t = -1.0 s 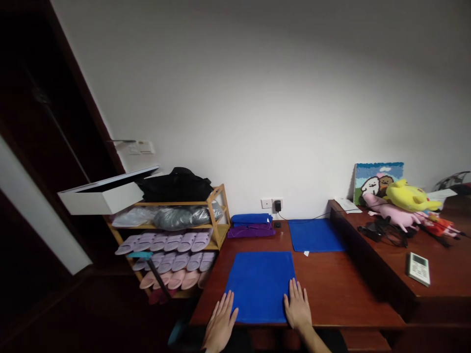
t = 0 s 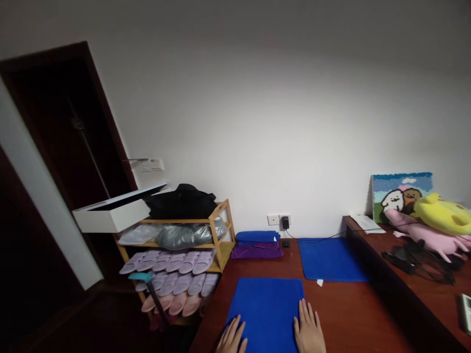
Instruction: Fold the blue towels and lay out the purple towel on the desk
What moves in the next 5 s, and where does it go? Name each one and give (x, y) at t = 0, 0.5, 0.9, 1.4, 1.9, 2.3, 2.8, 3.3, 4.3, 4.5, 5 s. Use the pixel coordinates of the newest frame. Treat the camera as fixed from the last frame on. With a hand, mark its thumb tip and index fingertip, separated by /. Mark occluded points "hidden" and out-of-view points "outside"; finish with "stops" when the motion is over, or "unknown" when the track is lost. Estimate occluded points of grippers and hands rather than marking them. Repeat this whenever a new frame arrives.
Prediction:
left hand: (243, 340)/(247, 321) (294, 313)/(295, 297) (242, 309)/(242, 294) (241, 310)/(241, 295) (240, 310)/(241, 295) (240, 310)/(241, 295) (239, 310)/(240, 295) (239, 309)/(241, 295) (241, 306)/(243, 292) (271, 293)/(272, 282) (251, 288)/(249, 277)

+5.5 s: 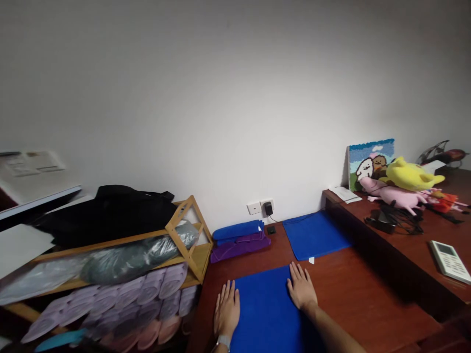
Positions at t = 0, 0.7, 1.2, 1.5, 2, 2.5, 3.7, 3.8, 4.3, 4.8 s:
blue towel with white tag: (264, 312) (266, 318) (266, 323) (267, 326) (270, 327) (266, 328) stops
left hand: (236, 291)/(234, 280) (280, 310)/(281, 290) (240, 331)/(234, 308) (240, 330)/(235, 307) (249, 321)/(246, 298) (290, 321)/(284, 298) (241, 345)/(229, 325) (249, 338)/(237, 319) (282, 338)/(276, 311) (247, 348)/(239, 323)

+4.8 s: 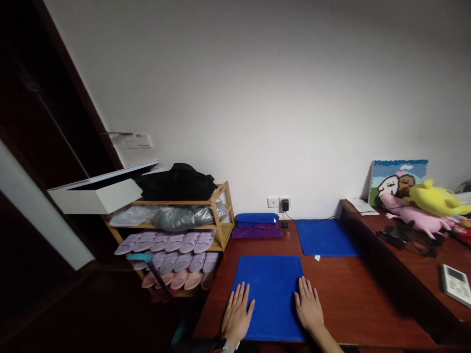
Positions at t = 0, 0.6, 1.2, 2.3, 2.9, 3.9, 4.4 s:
blue towel with white tag: (269, 294) (268, 291) (267, 283) (267, 289) (269, 291) (268, 286) (268, 295)
left hand: (254, 300)/(249, 283) (252, 296)/(251, 279) (271, 265)/(269, 254) (297, 270)/(296, 258) (254, 264)/(249, 254) (282, 270)/(281, 257) (250, 283)/(246, 269)
right hand: (296, 292)/(300, 278) (292, 266)/(296, 256) (292, 264)/(296, 255) (295, 272)/(294, 259) (292, 267)/(297, 257) (293, 277)/(297, 266) (293, 278)/(298, 267)

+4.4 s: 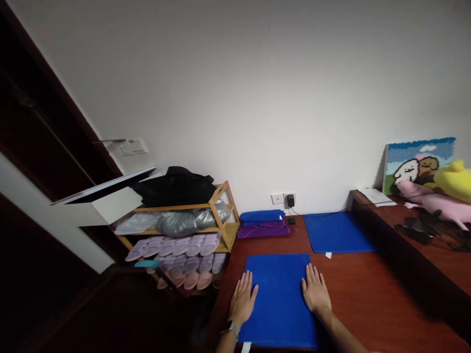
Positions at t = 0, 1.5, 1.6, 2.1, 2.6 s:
left hand: (258, 285)/(253, 270) (251, 301)/(246, 284) (252, 302)/(247, 283) (252, 301)/(247, 283) (264, 299)/(261, 280)
right hand: (303, 278)/(307, 265) (308, 298)/(310, 281) (307, 298)/(310, 281) (307, 306)/(310, 288) (308, 306)/(311, 288)

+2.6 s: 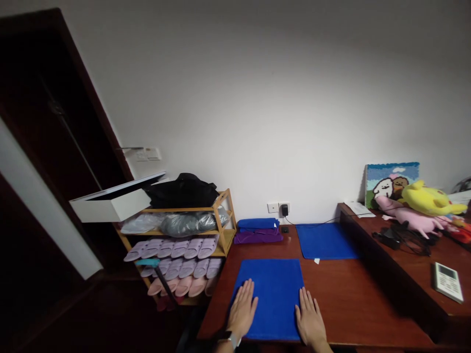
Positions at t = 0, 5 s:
right hand: (296, 305)/(300, 290) (310, 301)/(302, 293)

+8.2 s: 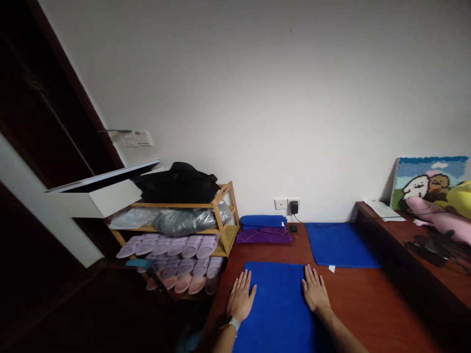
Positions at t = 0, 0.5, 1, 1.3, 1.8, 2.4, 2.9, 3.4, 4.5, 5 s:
left hand: (255, 286)/(251, 271) (254, 284)/(250, 271) (294, 308)/(295, 290) (255, 305)/(249, 288) (253, 306)/(246, 289) (267, 306)/(265, 287) (277, 317)/(277, 297) (243, 312)/(240, 295) (232, 310)/(234, 294) unknown
right hand: (303, 281)/(307, 268) (306, 300)/(309, 284) (307, 302)/(310, 285) (307, 302)/(310, 285) (307, 320)/(312, 301) (308, 322)/(312, 302) (308, 324)/(312, 304) (308, 324)/(312, 304) (306, 321)/(308, 301) unknown

